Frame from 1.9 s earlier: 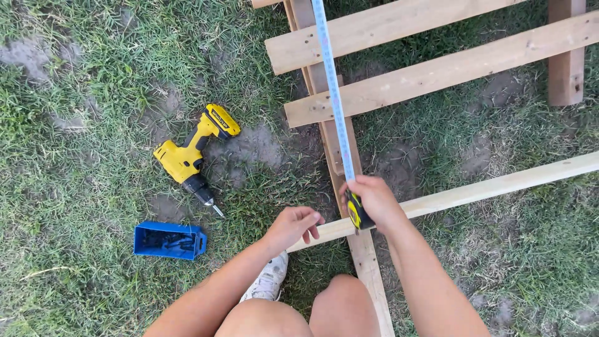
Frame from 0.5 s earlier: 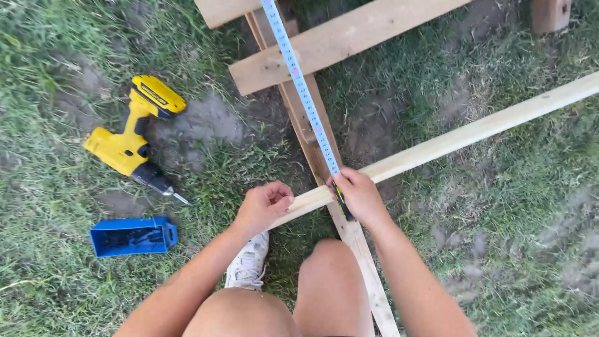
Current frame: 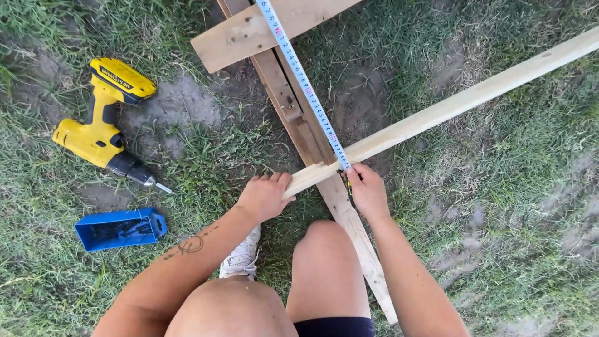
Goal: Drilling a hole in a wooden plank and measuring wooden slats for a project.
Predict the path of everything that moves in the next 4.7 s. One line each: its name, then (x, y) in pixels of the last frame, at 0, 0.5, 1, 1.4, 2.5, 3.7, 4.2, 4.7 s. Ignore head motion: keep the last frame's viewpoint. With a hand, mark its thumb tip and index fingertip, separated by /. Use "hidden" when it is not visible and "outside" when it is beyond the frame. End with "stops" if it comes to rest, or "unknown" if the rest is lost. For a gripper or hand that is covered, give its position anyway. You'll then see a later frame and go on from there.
yellow and black tape measure: (349, 182) (341, 185) (337, 194) (339, 209) (341, 201) stops
long pale wooden slat: (435, 114) (439, 115) (429, 121) (423, 128) (412, 141) (411, 149) stops
left hand: (293, 199)/(287, 178) (291, 199)/(287, 178) (293, 200)/(289, 176) (295, 208)/(292, 181) (299, 225)/(297, 189) (303, 140)/(310, 140) (312, 151)/(317, 153) (332, 166)/(328, 159)
right hand: (349, 170)/(344, 177) (339, 176)/(336, 182) (336, 182)/(331, 190) (335, 192)/(331, 195) (339, 199)/(349, 185) (340, 200)/(347, 181) stops

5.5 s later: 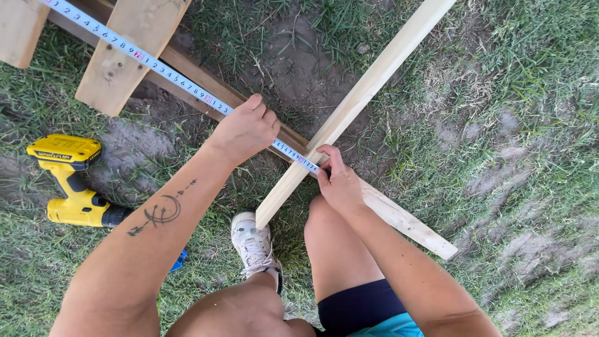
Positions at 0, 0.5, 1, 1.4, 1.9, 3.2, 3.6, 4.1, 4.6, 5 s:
yellow and black tape measure: (323, 172) (323, 172) (323, 172) (322, 171) (322, 171) (323, 173) (324, 174) (320, 173) (306, 167) (301, 168)
left hand: (263, 125)/(268, 124) (262, 139)/(278, 125) (283, 194)/(286, 177) (280, 192)/(287, 177) (282, 194)/(287, 179) (285, 141)/(289, 135) stops
right hand: (320, 173)/(318, 151) (319, 173)/(318, 151) (319, 173)/(318, 153) (320, 173)/(319, 154) (320, 173)/(321, 154) (319, 174)/(320, 154) (319, 176)/(325, 156) (312, 172)/(313, 171) (310, 170)/(306, 158) (310, 175)/(300, 156)

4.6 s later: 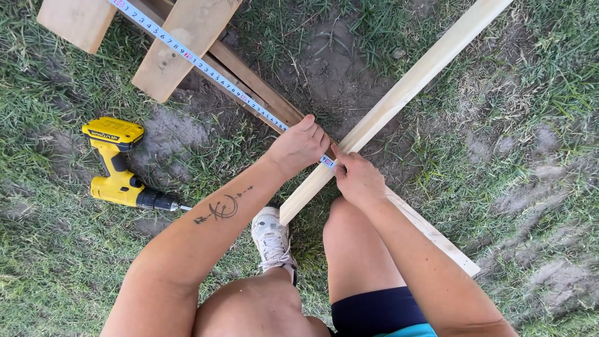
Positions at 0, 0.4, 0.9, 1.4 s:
left hand: (315, 140)/(320, 136) (317, 138)/(321, 134) (236, 73)/(251, 58) (230, 76)/(241, 57)

